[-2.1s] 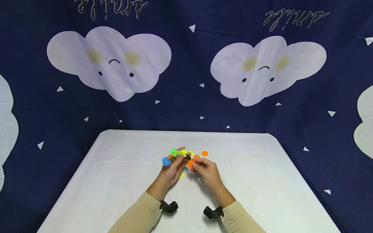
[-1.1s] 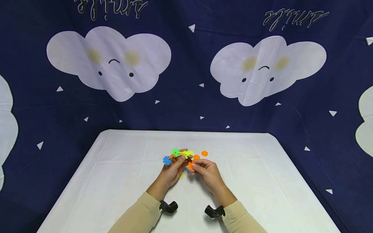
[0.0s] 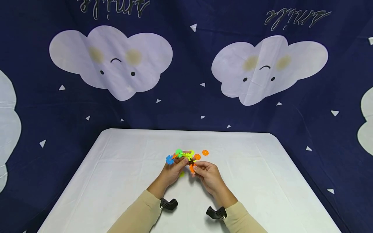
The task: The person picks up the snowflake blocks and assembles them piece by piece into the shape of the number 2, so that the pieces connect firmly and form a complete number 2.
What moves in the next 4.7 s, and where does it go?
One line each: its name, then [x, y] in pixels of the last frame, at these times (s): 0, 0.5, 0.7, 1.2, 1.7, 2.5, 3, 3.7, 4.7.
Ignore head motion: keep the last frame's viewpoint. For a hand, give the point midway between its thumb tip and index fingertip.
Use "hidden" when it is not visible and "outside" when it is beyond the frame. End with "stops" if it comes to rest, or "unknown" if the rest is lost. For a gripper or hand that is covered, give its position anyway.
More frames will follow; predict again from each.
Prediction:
orange snowflake block: [192, 169] [193, 167] [193, 167] [193, 166] [195, 165] [195, 164] [195, 163] [194, 162] [191, 160]
left hand: [189, 156] [190, 156] [190, 156] [193, 161] [195, 164] [194, 163] [194, 162] [193, 163] [191, 160]
right hand: [194, 166] [195, 164] [194, 164] [194, 163] [195, 163] [196, 162] [200, 160] [209, 157] [197, 167]

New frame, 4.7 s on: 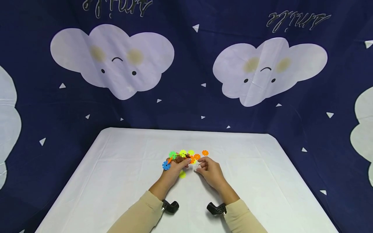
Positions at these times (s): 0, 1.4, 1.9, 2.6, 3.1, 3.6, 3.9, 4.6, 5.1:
multicolored snowflake block chain: [178, 155] [176, 156] [177, 156] [178, 157] [179, 157] [178, 156] [178, 156] [178, 156] [170, 152]
orange snowflake block: [192, 160] [189, 157] [191, 157] [192, 157] [192, 157] [190, 158] [190, 158] [189, 157] [180, 151]

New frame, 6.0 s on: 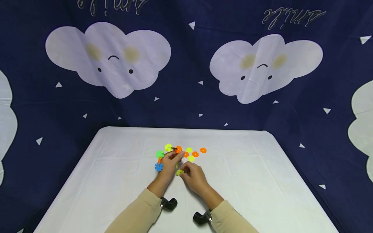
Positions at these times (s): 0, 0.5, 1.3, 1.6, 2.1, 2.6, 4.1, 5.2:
orange snowflake block: [178, 150] [181, 151] [182, 151] [182, 151] [182, 151] [182, 150] [186, 148] [183, 151]
yellow snowflake block: [180, 172] [186, 164] [188, 162] [189, 161] [188, 160] [188, 160] [192, 157] [191, 158]
left hand: [184, 154] [185, 155] [186, 155] [186, 155] [187, 155] [187, 154] [189, 157] [191, 156]
right hand: [181, 172] [188, 164] [190, 162] [191, 162] [189, 163] [189, 163] [193, 159] [192, 160]

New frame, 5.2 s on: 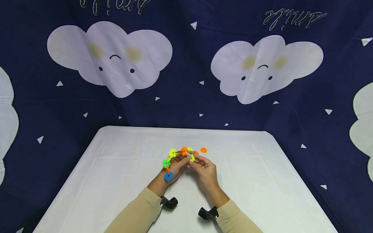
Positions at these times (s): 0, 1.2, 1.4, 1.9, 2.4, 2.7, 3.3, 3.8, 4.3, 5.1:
multicolored snowflake block chain: [174, 153] [171, 146] [172, 147] [173, 148] [174, 147] [174, 146] [177, 145] [177, 144] [176, 145] [170, 148]
orange snowflake block: [203, 150] [203, 150] [203, 150] [203, 152] [204, 152] [205, 154] [204, 155] [204, 155] [202, 156] [192, 163]
right hand: [192, 159] [204, 153] [203, 150] [203, 150] [203, 151] [204, 153] [204, 157] [205, 156] [203, 158] [193, 165]

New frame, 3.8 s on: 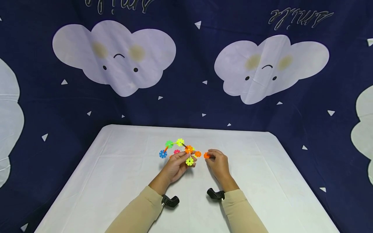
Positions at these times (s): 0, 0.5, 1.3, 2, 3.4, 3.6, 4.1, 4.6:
multicolored snowflake block chain: [180, 144] [179, 144] [173, 147] [173, 150] stops
orange snowflake block: [207, 155] [205, 156] [195, 162] [193, 163] [192, 165] [193, 164] [195, 163] [198, 163]
right hand: [207, 156] [205, 157] [196, 164] [196, 164] [194, 166] [195, 166] [197, 164] [199, 165]

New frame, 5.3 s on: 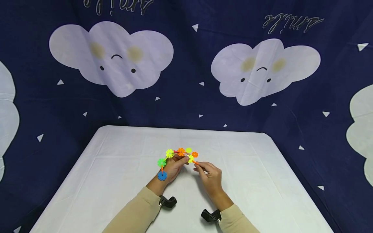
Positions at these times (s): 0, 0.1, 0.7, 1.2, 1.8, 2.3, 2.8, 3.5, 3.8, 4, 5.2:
multicolored snowflake block chain: [171, 154] [171, 153] [171, 156] [169, 154] [174, 151] [173, 148] [167, 147] [164, 144] stops
orange snowflake block: [181, 152] [181, 152] [181, 153] [179, 152] [184, 150] [182, 149] [176, 146] [174, 145] [174, 145] [174, 145] [172, 143]
yellow snowflake block: [191, 159] [191, 159] [191, 160] [187, 161] [191, 158] [190, 159] [184, 156] [181, 155] stops
orange snowflake block: [196, 163] [196, 163] [195, 164] [191, 165] [196, 164] [191, 165] [186, 160] [182, 159] stops
left hand: [189, 158] [189, 157] [189, 158] [188, 153] [187, 155] [186, 154] [180, 151] [178, 149] [178, 150] [179, 149] [176, 148]
right hand: [196, 164] [195, 164] [194, 165] [192, 168] [196, 166] [192, 167] [188, 169] [183, 161] stops

